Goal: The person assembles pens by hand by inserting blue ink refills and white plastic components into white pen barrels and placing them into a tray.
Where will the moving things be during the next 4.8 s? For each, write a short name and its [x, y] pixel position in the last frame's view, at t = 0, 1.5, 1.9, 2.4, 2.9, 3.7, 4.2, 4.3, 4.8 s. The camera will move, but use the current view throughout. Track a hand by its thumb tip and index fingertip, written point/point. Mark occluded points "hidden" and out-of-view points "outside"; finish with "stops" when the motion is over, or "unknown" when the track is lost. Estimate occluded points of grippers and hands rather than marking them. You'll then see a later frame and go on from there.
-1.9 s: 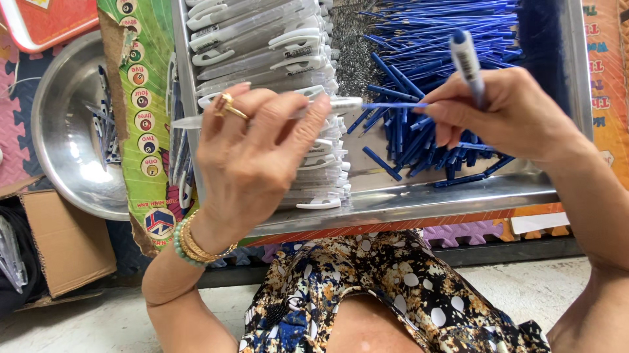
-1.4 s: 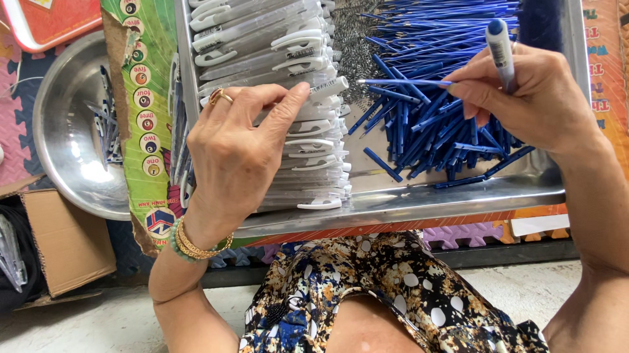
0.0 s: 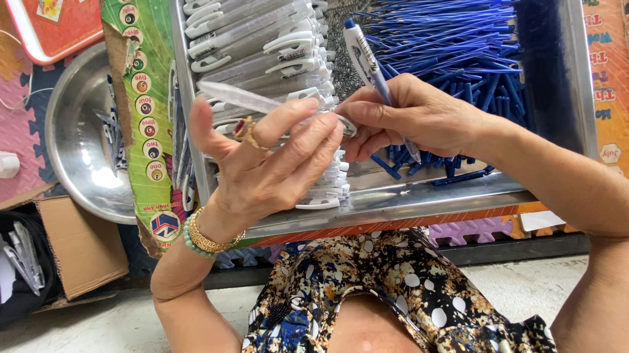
blue and white retractable pen: [378, 83] [384, 44] [365, 47] [382, 31] [441, 52] [475, 61] [471, 89] [466, 123] [465, 143]
clear pen barrel with white clip: hidden hidden [175, 101] [174, 122] [164, 82] [335, 120] [336, 119] [335, 117] [333, 114]
left hand: [361, 175]/[301, 91] [237, 189]/[240, 169] [178, 118]/[166, 94] [184, 121]/[183, 104] [177, 111]/[157, 71] [344, 131]/[355, 89] [351, 129]/[349, 93] [348, 126]/[348, 93] [345, 120]/[350, 87]
right hand: [354, 111]/[330, 128] [374, 68]/[368, 67] [357, 64]/[351, 53] [363, 49]/[361, 46] [452, 8]/[395, 63] [378, 89]/[402, 74] [359, 108]/[381, 95] [352, 112]/[374, 110] [356, 115]/[368, 118]

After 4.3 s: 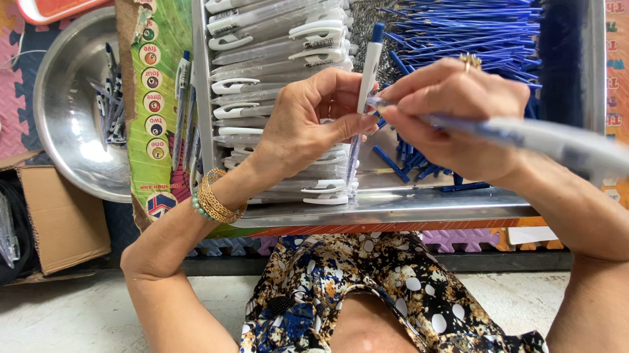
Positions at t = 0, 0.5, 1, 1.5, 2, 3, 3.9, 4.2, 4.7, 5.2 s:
blue and white retractable pen: [501, 132] [491, 153] [461, 30] [453, 28] [442, 39] [422, 57] [476, 41] [494, 40] [503, 51] [484, 51]
clear pen barrel with white clip: [362, 114] [360, 110] [368, 135] [362, 154] [360, 155] [346, 109] [298, 82] [268, 72] [279, 181] hidden
dark blue pen plunger: hidden hidden [409, 71] [408, 91] [475, 49] hidden hidden hidden hidden hidden
thin blue ink refill: hidden hidden hidden hidden hidden hidden [408, 83] [408, 80] [413, 81] [405, 103]
left hand: [375, 123]/[377, 90] [374, 117]/[380, 84] [376, 147]/[393, 112] [373, 168]/[396, 88] [370, 165]/[400, 95] [404, 108]/[400, 108] [342, 74]/[351, 73] [303, 62]/[318, 68] [302, 182]/[310, 170] [325, 154]/[324, 122]
right hand: [382, 110]/[406, 110] [382, 114]/[393, 118] [415, 70]/[395, 58] [415, 64]/[414, 73] outside/[502, 29] [405, 96]/[383, 116] [445, 88]/[429, 85] [457, 83]/[446, 81] [459, 80]/[449, 83] [454, 100]/[440, 94]

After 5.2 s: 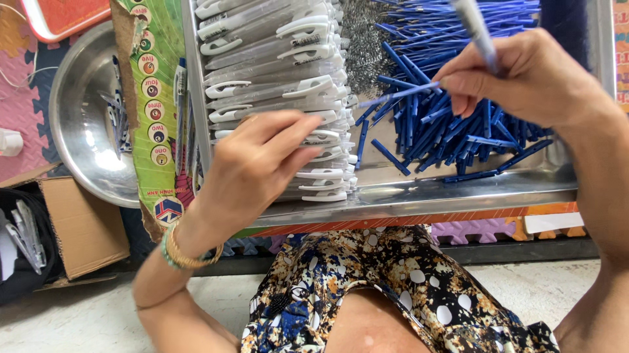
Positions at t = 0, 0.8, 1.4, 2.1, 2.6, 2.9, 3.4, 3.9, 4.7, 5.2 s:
blue and white retractable pen: [479, 34] outside [539, 1] outside outside outside [485, 17] [430, 32] [519, 72] [517, 85]
thin blue ink refill: [401, 94] [447, 27] hidden hidden hidden hidden hidden hidden hidden hidden
clear pen barrel with white clip: [180, 115] [180, 115] [180, 115] [180, 115] [179, 114] [177, 117] [186, 65] [338, 57] [356, 100] [356, 105]
left hand: [318, 151]/[315, 119] [343, 71]/[347, 101] [356, 58]/[367, 67] [189, 111]/[181, 75] [193, 110]/[184, 112] [177, 114]/[180, 99] [251, 79]/[210, 50] [342, 81]/[347, 43] [363, 114]/[373, 76] [369, 120]/[373, 86]
right hand: [450, 88]/[436, 83] [506, 2]/[509, 14] [512, 0]/outside outside/[549, 3] outside outside [444, 53]/[429, 38] [394, 89]/[376, 99] [385, 96]/[410, 77] [378, 101]/[401, 86]

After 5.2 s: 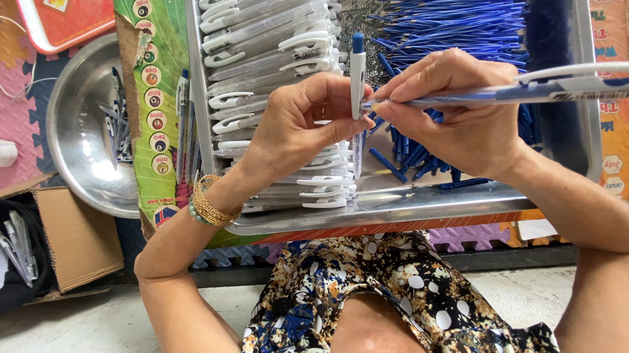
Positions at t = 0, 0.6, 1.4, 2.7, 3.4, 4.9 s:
blue and white retractable pen: [506, 95] [506, 141] hidden [477, 20] hidden hidden
clear pen barrel with white clip: [358, 113] [357, 116] [362, 160] [346, 179] [323, 120] [321, 20]
thin blue ink refill: hidden hidden [400, 102] [418, 82] hidden hidden
left hand: [368, 128]/[371, 96] [366, 132]/[376, 94] [365, 173]/[392, 106] [354, 182]/[389, 111] [347, 104]/[364, 89] [350, 41]/[358, 50]
right hand: [376, 110]/[398, 96] [409, 120]/[417, 114] [461, 1]/[454, 39] [448, 30]/[443, 58] [535, 5]/[533, 23] outside/[543, 29]

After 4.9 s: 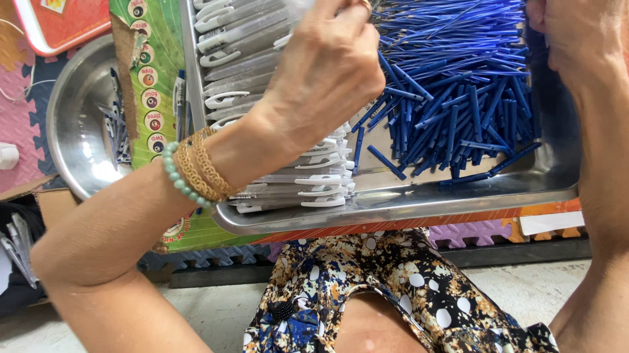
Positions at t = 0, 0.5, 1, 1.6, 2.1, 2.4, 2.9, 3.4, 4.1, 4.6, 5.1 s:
blue and white retractable pen: hidden hidden hidden hidden hidden hidden hidden [476, 49] [480, 65] [465, 146] [531, 136]
clear pen barrel with white clip: [314, 20] [318, 47] [273, 163] hidden hidden hidden hidden hidden hidden hidden hidden
clear pen barrel with white clip: [179, 113] [179, 113] [179, 113] [179, 113] [176, 125] [176, 124] [152, 96] [299, 105] [330, 122] [330, 125] [330, 144]
left hand: [345, 41]/[353, 50] [343, 50]/[341, 63] [293, 168]/[305, 161] [167, 108]/[162, 87] [187, 118]/[175, 95] [189, 127]/[174, 99] [159, 105]/[160, 99] [305, 123]/[318, 81] [337, 129]/[357, 92] [343, 134]/[349, 100] [341, 155]/[359, 113]

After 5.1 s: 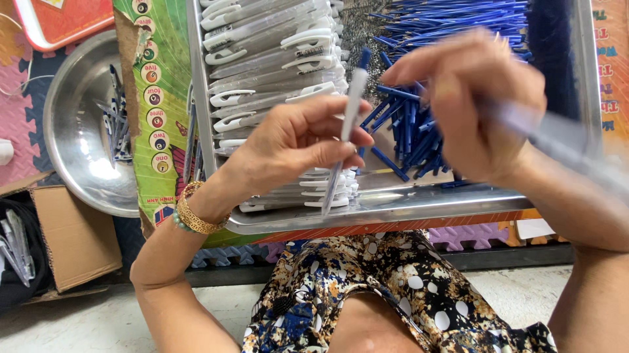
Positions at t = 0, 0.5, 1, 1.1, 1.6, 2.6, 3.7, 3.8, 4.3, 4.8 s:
blue and white retractable pen: [545, 135] [432, 25] [456, 24] [453, 69] [426, 49] [461, 38] [486, 38] [486, 37] [480, 31] [525, 15]
clear pen barrel with white clip: [344, 139] [352, 171] [345, 178] [343, 181] [335, 120] [255, 60] [269, 130] [273, 134] [282, 134] hidden
dark blue pen plunger: [365, 59] [392, 93] hidden hidden hidden hidden hidden hidden hidden hidden
thin blue ink refill: hidden hidden hidden hidden hidden [387, 47] [394, 48] [394, 49] [392, 63] [423, 45]
left hand: [350, 152]/[369, 111] [355, 179]/[379, 111] [354, 181]/[378, 104] [353, 179]/[379, 106] [350, 123]/[364, 107] [284, 47]/[275, 73] [258, 133]/[227, 108] [249, 127]/[227, 113] [270, 120]/[268, 104] [356, 75]/[343, 83]
right hand: [432, 71]/[419, 89] [400, 52]/[402, 75] [450, 66]/[448, 79] [452, 90]/[478, 101] [401, 68]/[374, 90] [426, 45]/[417, 51] [445, 34]/[441, 52] [446, 34]/[440, 52] [439, 43]/[434, 54] [481, 18]/[475, 35]

